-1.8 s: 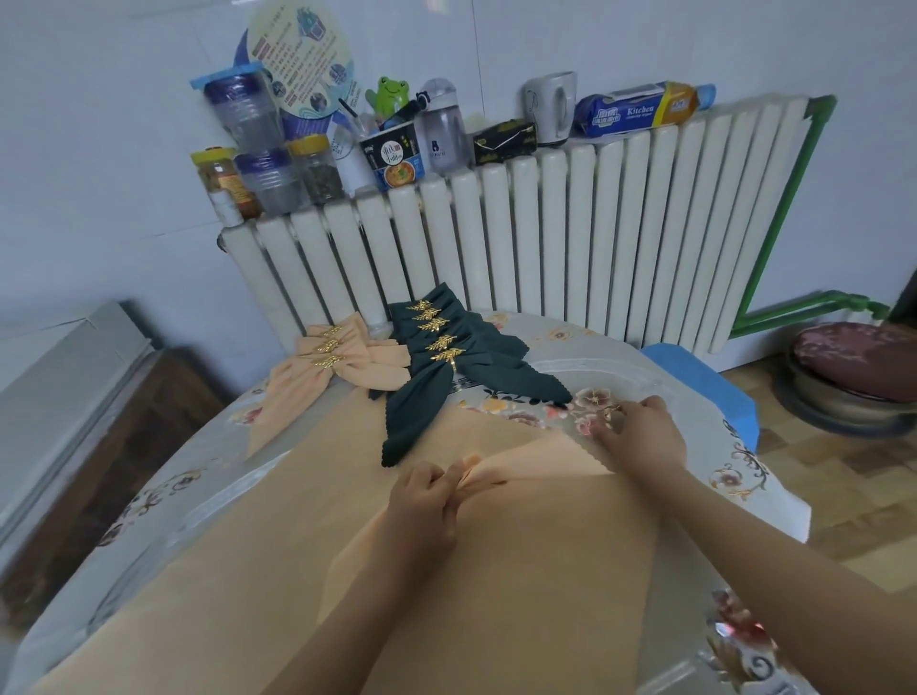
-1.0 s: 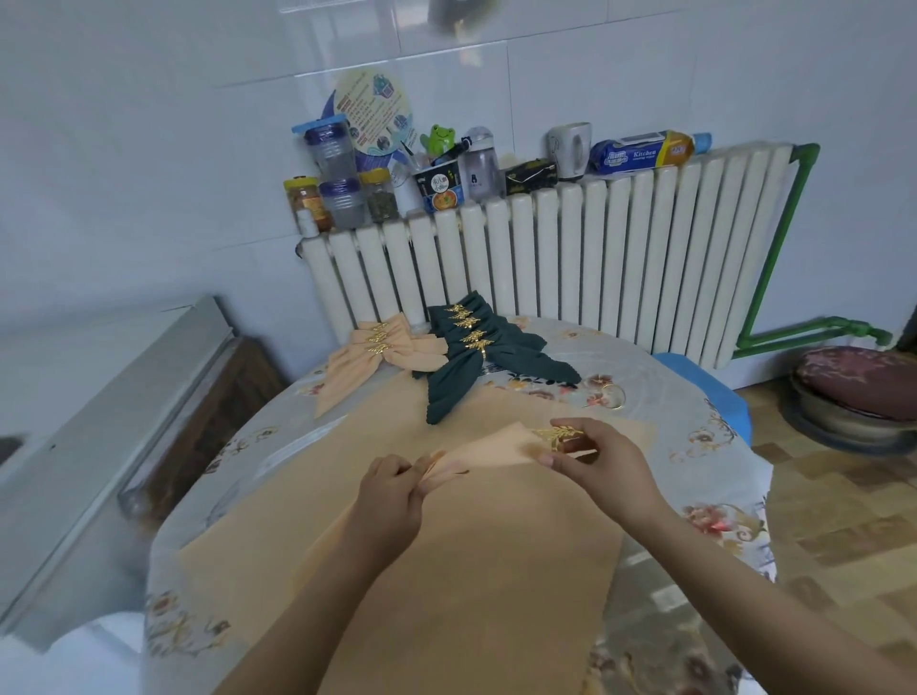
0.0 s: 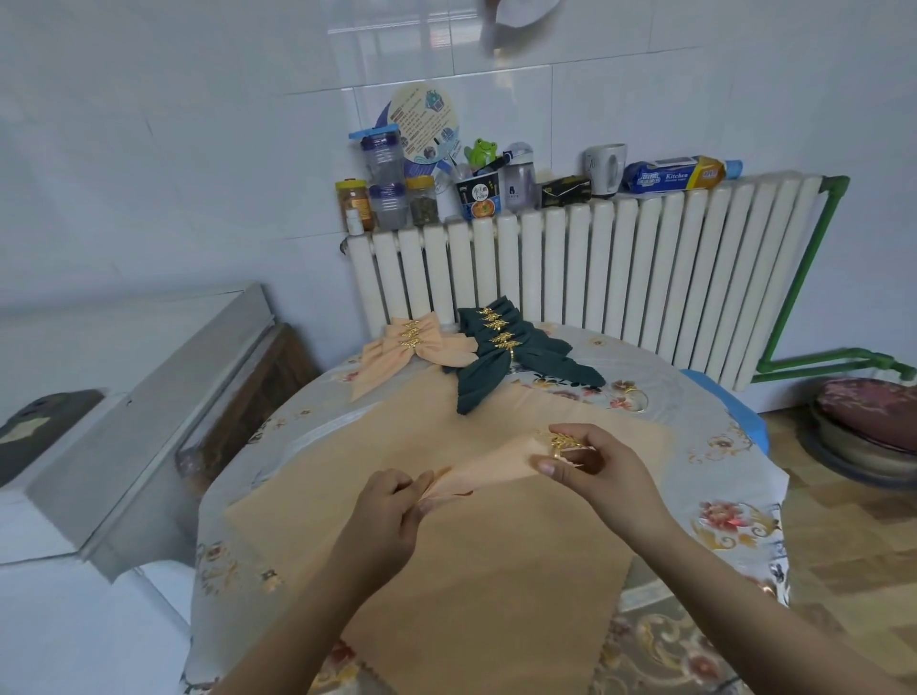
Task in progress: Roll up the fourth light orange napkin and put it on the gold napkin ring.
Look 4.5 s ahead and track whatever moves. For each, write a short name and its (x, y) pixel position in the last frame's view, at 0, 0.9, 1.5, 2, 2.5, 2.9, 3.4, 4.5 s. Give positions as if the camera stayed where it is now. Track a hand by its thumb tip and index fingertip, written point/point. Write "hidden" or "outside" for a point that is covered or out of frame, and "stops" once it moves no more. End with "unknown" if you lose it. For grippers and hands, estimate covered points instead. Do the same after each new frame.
light orange cloth napkin: (441, 487) (465, 514) (482, 540) (485, 558) (480, 565) (481, 567) (481, 577) (453, 573)
gold leaf napkin ring: (566, 447) (521, 509) (514, 526) (516, 542) (517, 549) (509, 547) (508, 557) (456, 554)
left hand: (429, 495)/(430, 469) (450, 523)/(459, 493) (470, 551)/(488, 522) (461, 572)/(493, 536) (465, 570)/(497, 541) (505, 583)/(498, 549) (516, 578)/(513, 539) (442, 566)/(441, 534)
right hand: (537, 464)/(547, 429) (502, 537)/(500, 485) (497, 559)/(497, 509) (505, 577)/(500, 534) (501, 585)/(512, 541) (511, 577)/(496, 532) (517, 573)/(521, 548) (462, 573)/(455, 537)

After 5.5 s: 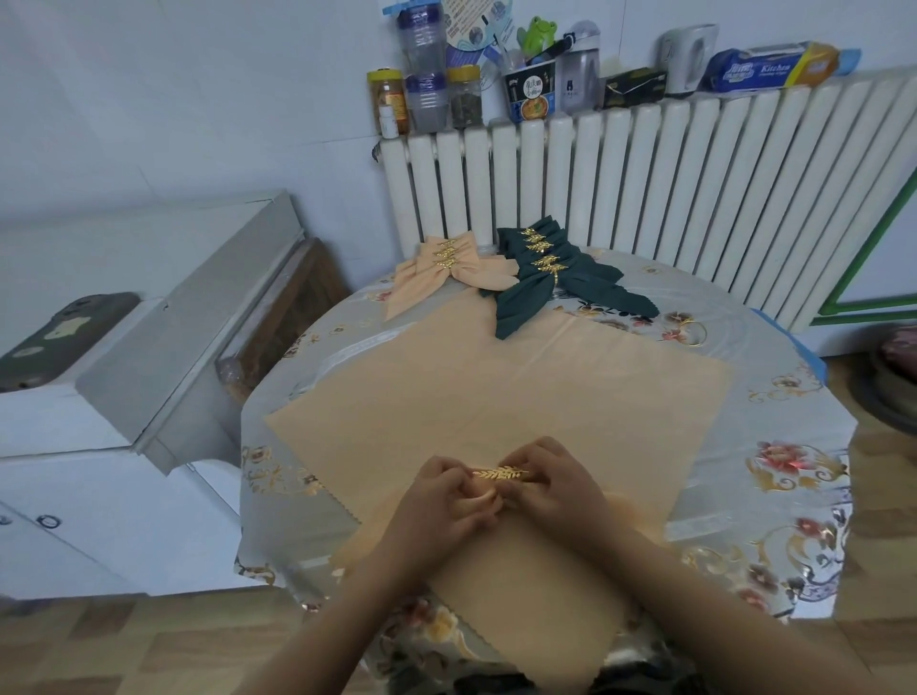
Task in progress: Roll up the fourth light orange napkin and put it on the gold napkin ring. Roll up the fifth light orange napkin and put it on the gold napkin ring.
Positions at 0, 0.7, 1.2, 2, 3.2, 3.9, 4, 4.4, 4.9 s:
light orange cloth napkin: (490, 489) (497, 504) (514, 461) (507, 437) (442, 272) (448, 287) (448, 285) stops
gold leaf napkin ring: (500, 474) (514, 473) (518, 434) (509, 404) (445, 254) (452, 270) stops
left hand: (495, 510)/(476, 501) (481, 469)/(458, 488) (505, 468)/(490, 435) (472, 408)/(477, 417) (412, 259)/(416, 251) (416, 272)/(425, 279) (419, 268)/(431, 269) (447, 283)/(450, 273) (486, 404)/(483, 392)
right hand: (496, 482)/(500, 468) (547, 460)/(549, 474) (551, 401)/(555, 428) (540, 386)/(542, 409) (479, 243)/(477, 240) (480, 264)/(487, 262) (476, 264)/(488, 257) (479, 285)/(477, 273) (533, 405)/(522, 385)

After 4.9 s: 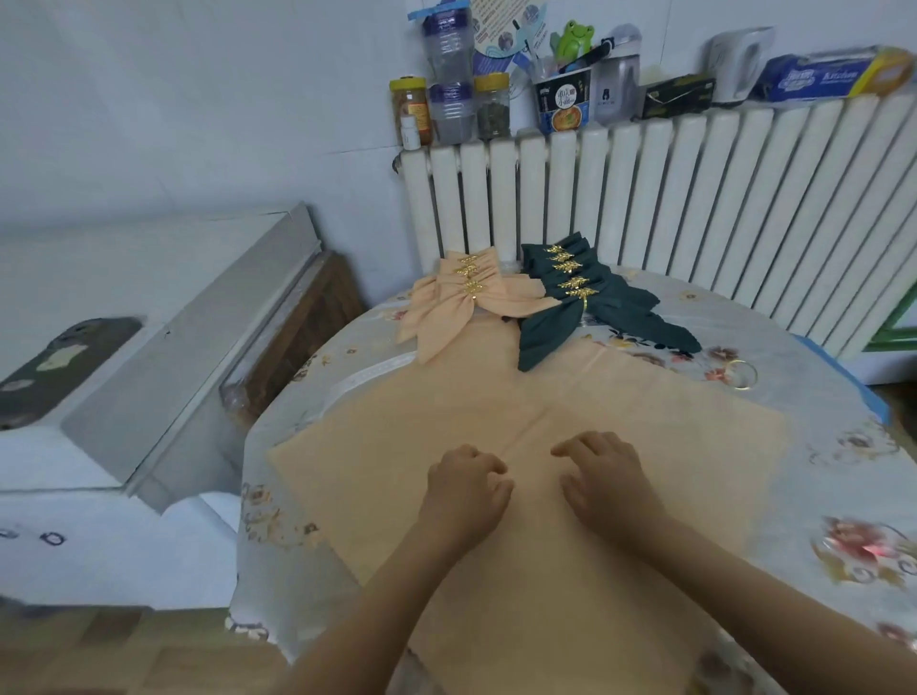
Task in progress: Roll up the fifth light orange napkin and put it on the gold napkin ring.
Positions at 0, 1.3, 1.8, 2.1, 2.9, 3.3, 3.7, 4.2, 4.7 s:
light orange cloth napkin: (530, 484) (540, 502) (543, 516) (543, 515) (522, 532) (518, 534) (511, 520) stops
left hand: (508, 469)/(504, 451) (491, 564)/(478, 583) (507, 576)/(510, 566) (540, 650)/(538, 607) (484, 407)/(466, 423) (484, 397)/(464, 383) (489, 368)/(486, 371) (494, 367)/(486, 369) (488, 375)/(493, 368)
right hand: (562, 471)/(551, 445) (618, 573)/(639, 603) (587, 586)/(577, 544) (558, 612)/(573, 607) (562, 418)/(572, 430) (555, 393)/(562, 385) (519, 376)/(527, 377) (530, 376)/(524, 373) (531, 375)/(519, 371)

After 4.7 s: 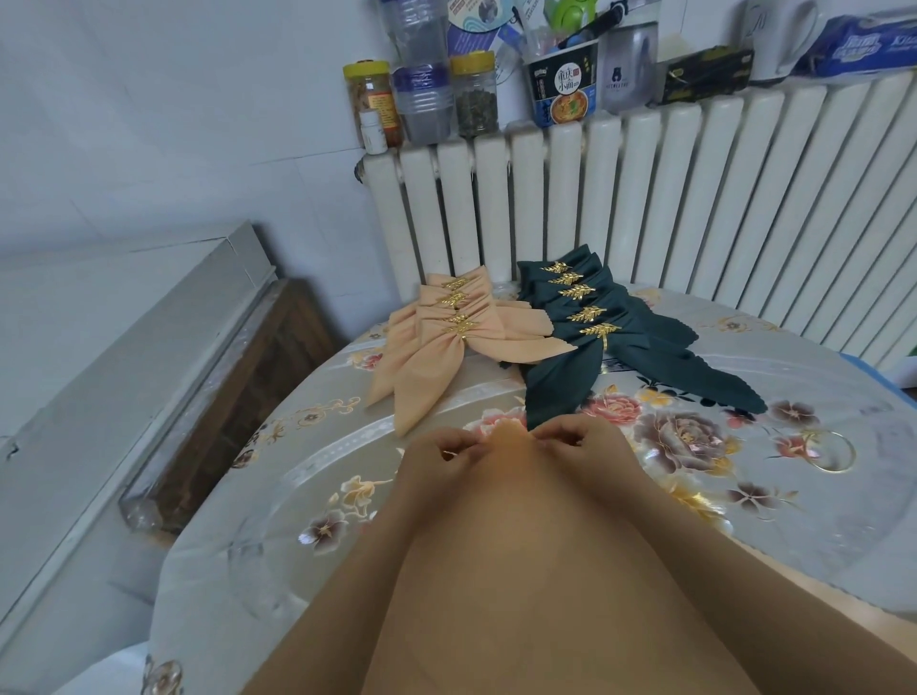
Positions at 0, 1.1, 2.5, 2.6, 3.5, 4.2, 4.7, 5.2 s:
light orange cloth napkin: (523, 602) (537, 641) (552, 676) (552, 684) outside outside outside outside
left hand: (486, 444)/(493, 438) (491, 497)/(504, 502) (522, 571)/(494, 603) (518, 574)/(477, 616) (504, 624)/(495, 617) (524, 670)/(499, 606) outside/(513, 687) outside/(551, 665)
right hand: (542, 441)/(526, 437) (534, 498)/(534, 498) (552, 562)/(559, 551) (555, 547)/(571, 556) (606, 607)/(601, 614) (574, 637)/(557, 556) outside/(607, 672) outside

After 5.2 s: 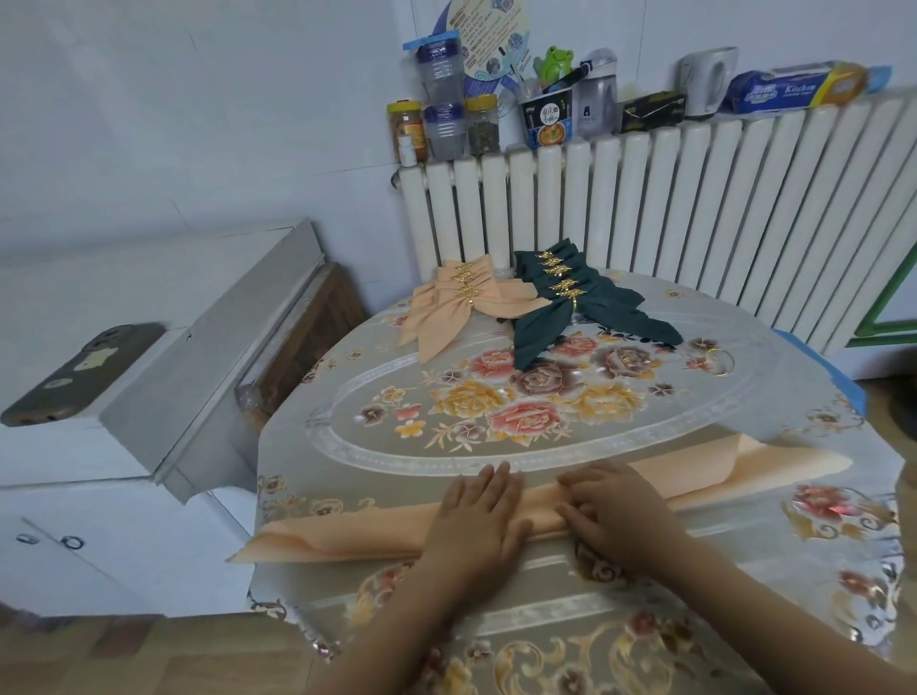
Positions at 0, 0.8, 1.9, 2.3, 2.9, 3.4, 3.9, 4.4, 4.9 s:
light orange cloth napkin: (540, 510) (471, 522) (496, 534) (512, 534) (535, 525) (553, 523) (553, 525) (529, 540) (535, 544)
left hand: (526, 513)/(519, 463) (467, 525)/(434, 504) (473, 522)/(491, 532) (493, 528)/(503, 493) (518, 524)/(501, 504) (528, 531)/(496, 504) (528, 526)/(507, 508) (526, 492)/(511, 504) (519, 494)/(502, 499)
right hand: (554, 505)/(555, 505) (468, 527)/(464, 498) (483, 527)/(514, 549) (520, 528)/(538, 525) (540, 522)/(540, 484) (584, 490)/(608, 477) (568, 478)/(574, 474) (555, 511)/(547, 491) (542, 492)/(547, 498)

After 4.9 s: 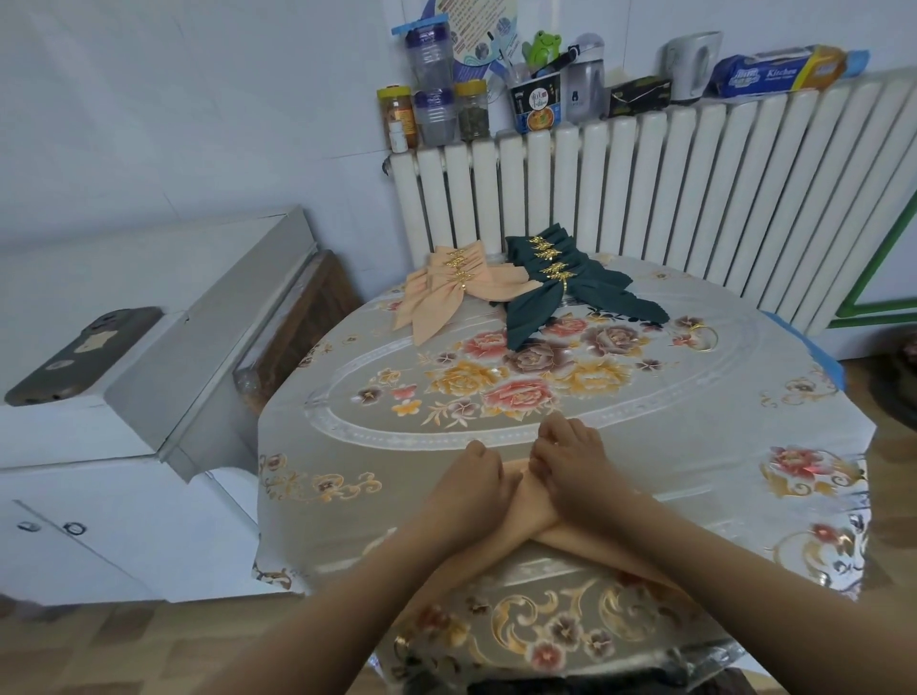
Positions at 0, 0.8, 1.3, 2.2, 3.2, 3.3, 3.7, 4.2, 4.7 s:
light orange cloth napkin: (527, 509) (530, 505) (539, 483) (539, 479) (567, 374) (574, 364) (584, 355) (592, 355) (554, 375)
gold leaf napkin ring: (701, 337) (701, 337) (701, 337) (701, 337) (701, 337) (701, 337) (701, 326) (697, 329) (667, 359)
left hand: (512, 462)/(495, 468) (538, 517)/(531, 456) (516, 498)/(532, 461) (540, 487)/(536, 436) (545, 377)/(558, 349) (550, 374)/(560, 346) (563, 366)/(570, 349) (565, 367)/(577, 349) (539, 385)/(539, 367)
right hand: (533, 460)/(538, 467) (545, 526)/(529, 482) (540, 476)/(541, 464) (541, 468)/(546, 472) (653, 349)/(658, 339) (667, 348)/(681, 332) (681, 337)/(715, 313) (696, 336)/(697, 317) (677, 366)/(671, 350)

